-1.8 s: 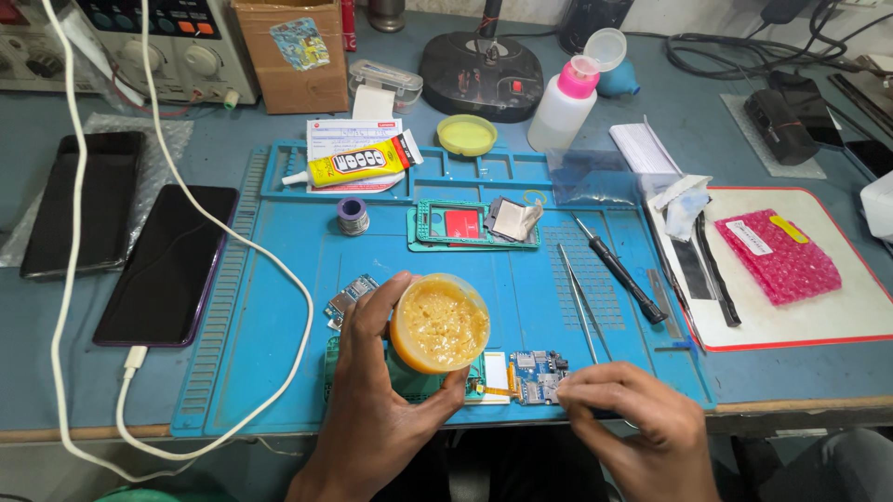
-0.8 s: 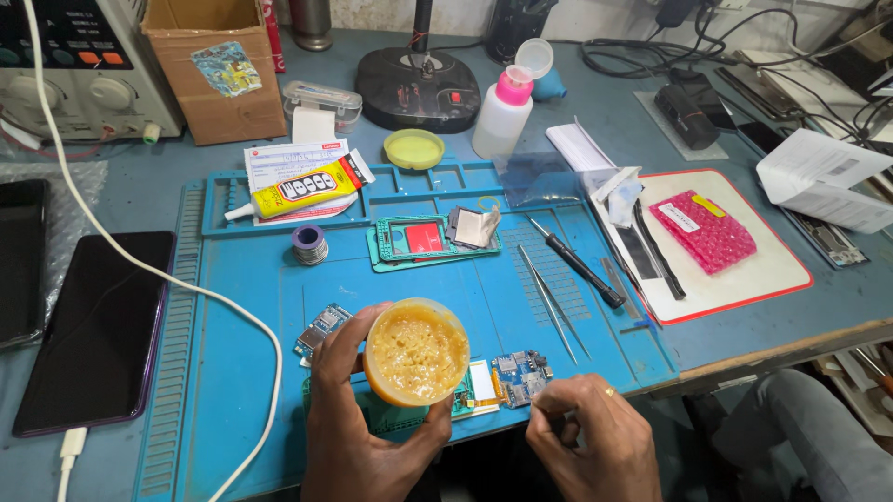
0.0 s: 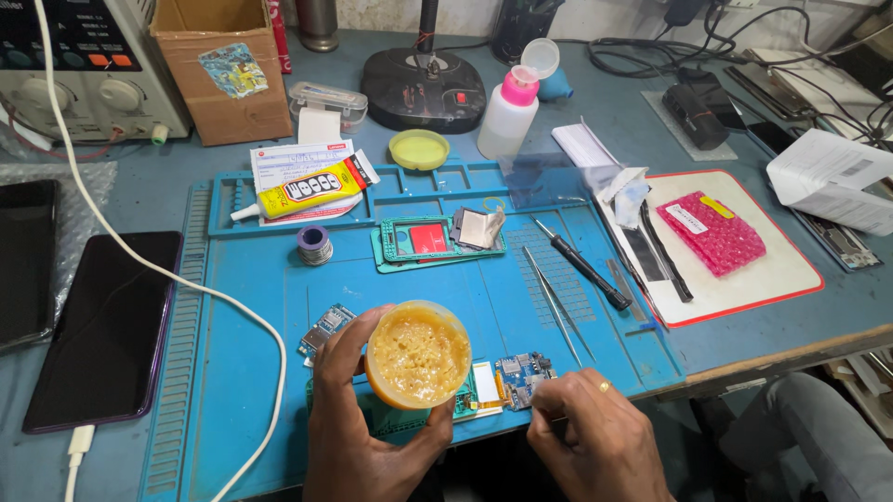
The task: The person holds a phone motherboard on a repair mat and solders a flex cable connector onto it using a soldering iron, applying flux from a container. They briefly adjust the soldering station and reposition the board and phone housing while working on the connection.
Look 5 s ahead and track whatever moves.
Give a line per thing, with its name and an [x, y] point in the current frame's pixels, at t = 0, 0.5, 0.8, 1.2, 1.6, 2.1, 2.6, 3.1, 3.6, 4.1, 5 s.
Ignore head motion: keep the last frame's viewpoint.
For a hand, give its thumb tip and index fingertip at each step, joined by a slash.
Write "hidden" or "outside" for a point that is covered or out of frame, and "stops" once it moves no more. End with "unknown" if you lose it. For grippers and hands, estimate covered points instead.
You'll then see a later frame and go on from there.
thin metal applicator pin: hidden hidden hidden [570, 369] hidden hidden hidden hidden [543, 393] [533, 361] [501, 355]
left hand: [449, 402]/[370, 313] [448, 401]/[372, 316] [447, 401]/[370, 315] [445, 406]/[387, 322] [450, 402]/[386, 322] [451, 403]/[381, 322] [449, 408]/[381, 323] [452, 404]/[380, 316] [448, 405]/[378, 322] [446, 405]/[379, 321] [439, 403]/[369, 322]
right hand: [535, 415]/[548, 401] [535, 427]/[549, 416] [542, 428]/[556, 415] [581, 382]/[614, 356] [529, 413]/[557, 408] [529, 421]/[542, 400] [540, 440]/[545, 418] [547, 424]/[561, 407] [553, 395]/[579, 369] [555, 372]/[545, 361] [516, 354]/[520, 347]

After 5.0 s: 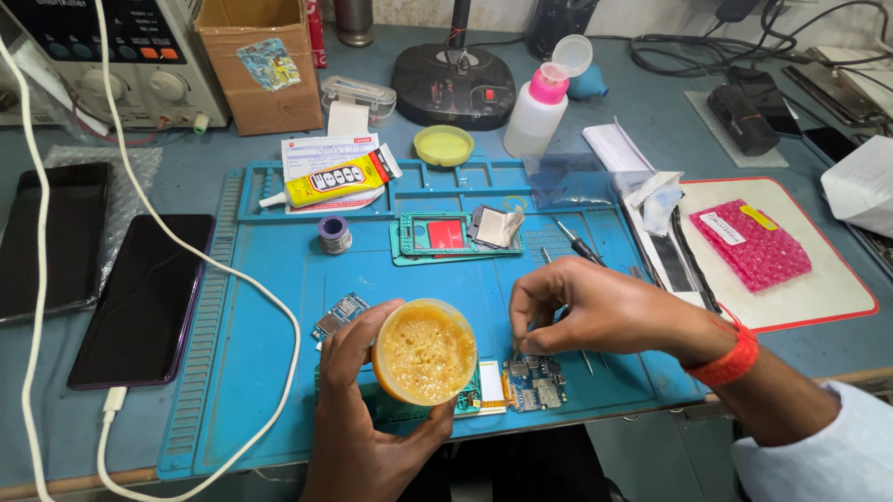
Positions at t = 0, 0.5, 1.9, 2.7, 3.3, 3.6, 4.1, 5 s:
right hand: [529, 354]/[533, 347] [514, 359]/[525, 330] [503, 345]/[505, 319] [534, 358]/[521, 354] [521, 361]/[510, 355] [520, 365]/[511, 360] [515, 361]/[505, 359] [527, 363]/[513, 357]

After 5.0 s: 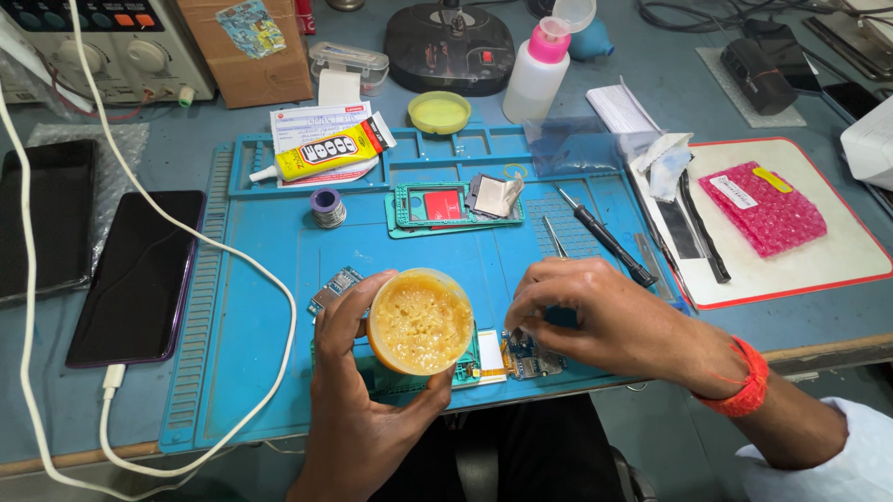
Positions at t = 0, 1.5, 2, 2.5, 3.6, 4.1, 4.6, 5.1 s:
round tub of amber flux paste: [420, 322] [436, 328] stops
thin metal applicator pin: hidden [499, 317] [461, 320] [466, 329] [538, 320] [535, 357] hidden hidden
left hand: [450, 370]/[375, 287] [458, 378]/[397, 295] stops
right hand: [528, 334]/[514, 329] [528, 320]/[535, 299] [487, 325]/[495, 301] [496, 341]/[499, 313] [582, 316]/[561, 308] [557, 351]/[557, 336] [526, 345]/[523, 311] [520, 343]/[504, 305]

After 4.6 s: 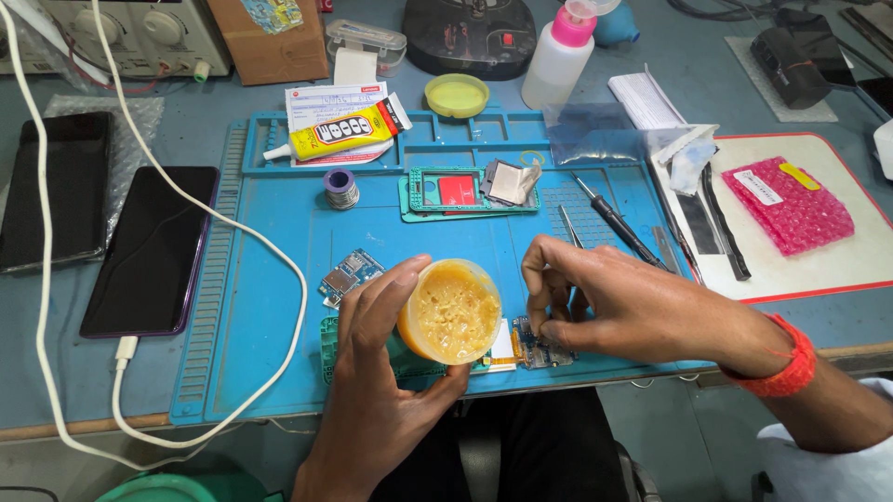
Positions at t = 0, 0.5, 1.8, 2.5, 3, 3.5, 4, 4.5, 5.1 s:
round tub of amber flux paste: [451, 312] [450, 312] [450, 311] [450, 311] [450, 310] [450, 311] [449, 311] [451, 311] [288, 218]
thin metal applicator pin: hidden hidden hidden [513, 311] [517, 316] [519, 309] [499, 256] [440, 306] [279, 215]
left hand: [465, 361]/[414, 278] [466, 365]/[413, 275] [465, 364]/[410, 276] [465, 362]/[409, 275] [464, 360]/[410, 276] [464, 360]/[410, 277] [463, 362]/[408, 275] [473, 355]/[417, 265] [329, 261]/[239, 160]
right hand: [537, 334]/[535, 300] [531, 333]/[516, 293] [525, 316]/[509, 278] [523, 300]/[510, 267] [527, 307]/[507, 271] [533, 299]/[523, 267] [529, 245]/[555, 187] [457, 312]/[468, 278] [572, 295]/[574, 271]

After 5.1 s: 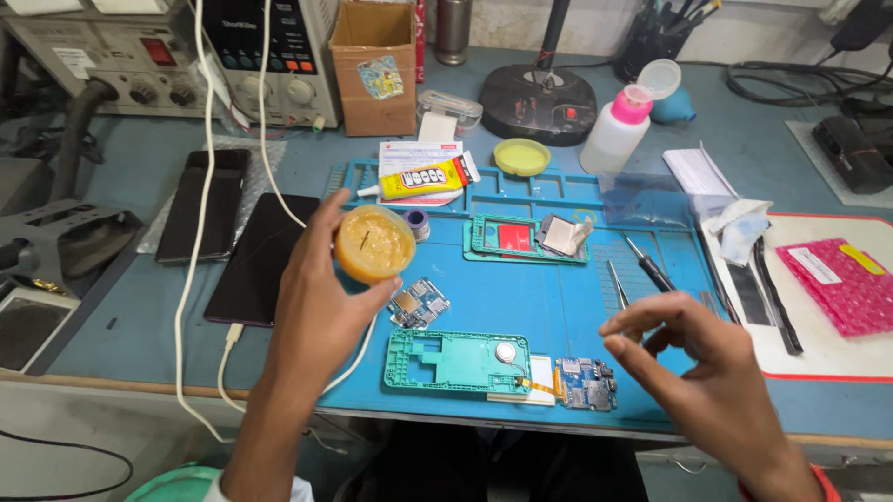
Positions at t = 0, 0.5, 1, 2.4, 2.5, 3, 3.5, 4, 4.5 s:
black soldering iron: [21, 251] [21, 251] [21, 251] [194, 250] [203, 258] [202, 258] [204, 260] [199, 256] [200, 274]
left hand: [395, 287]/[338, 195] [404, 281]/[347, 224] [373, 284]/[314, 220] [134, 327]/outside [134, 325]/outside [125, 326]/outside [128, 325]/outside stops
right hand: [614, 346]/[617, 323] [600, 366]/[604, 351] [527, 380]/[532, 359] [143, 254]/[140, 246] [158, 259]/[157, 264] [155, 262]/[167, 265] [165, 271]/[173, 270] [159, 277]/[158, 260] [163, 296]/[161, 273]

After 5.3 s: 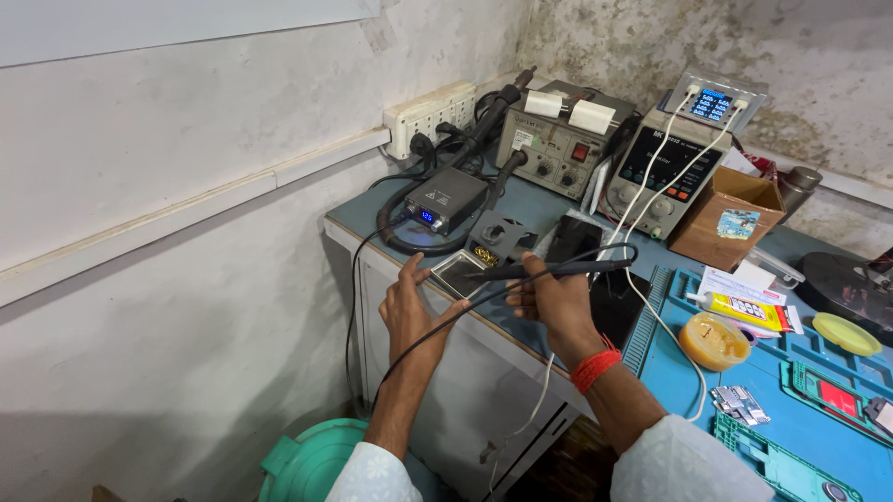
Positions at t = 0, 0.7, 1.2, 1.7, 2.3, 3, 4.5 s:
black soldering iron: [532, 271] [554, 266] [529, 294] [531, 273] [533, 285] [540, 272] [813, 492]
left hand: [479, 299]/[421, 237] [479, 299]/[421, 236] [480, 296]/[422, 233] [481, 298]/[422, 234] [482, 295]/[420, 232] [482, 296]/[420, 235] outside
right hand: [524, 250]/[517, 266] [532, 254]/[525, 262] [507, 296]/[504, 280] [516, 258]/[512, 276] [503, 282]/[500, 271] [516, 262]/[512, 275] outside/[811, 499]

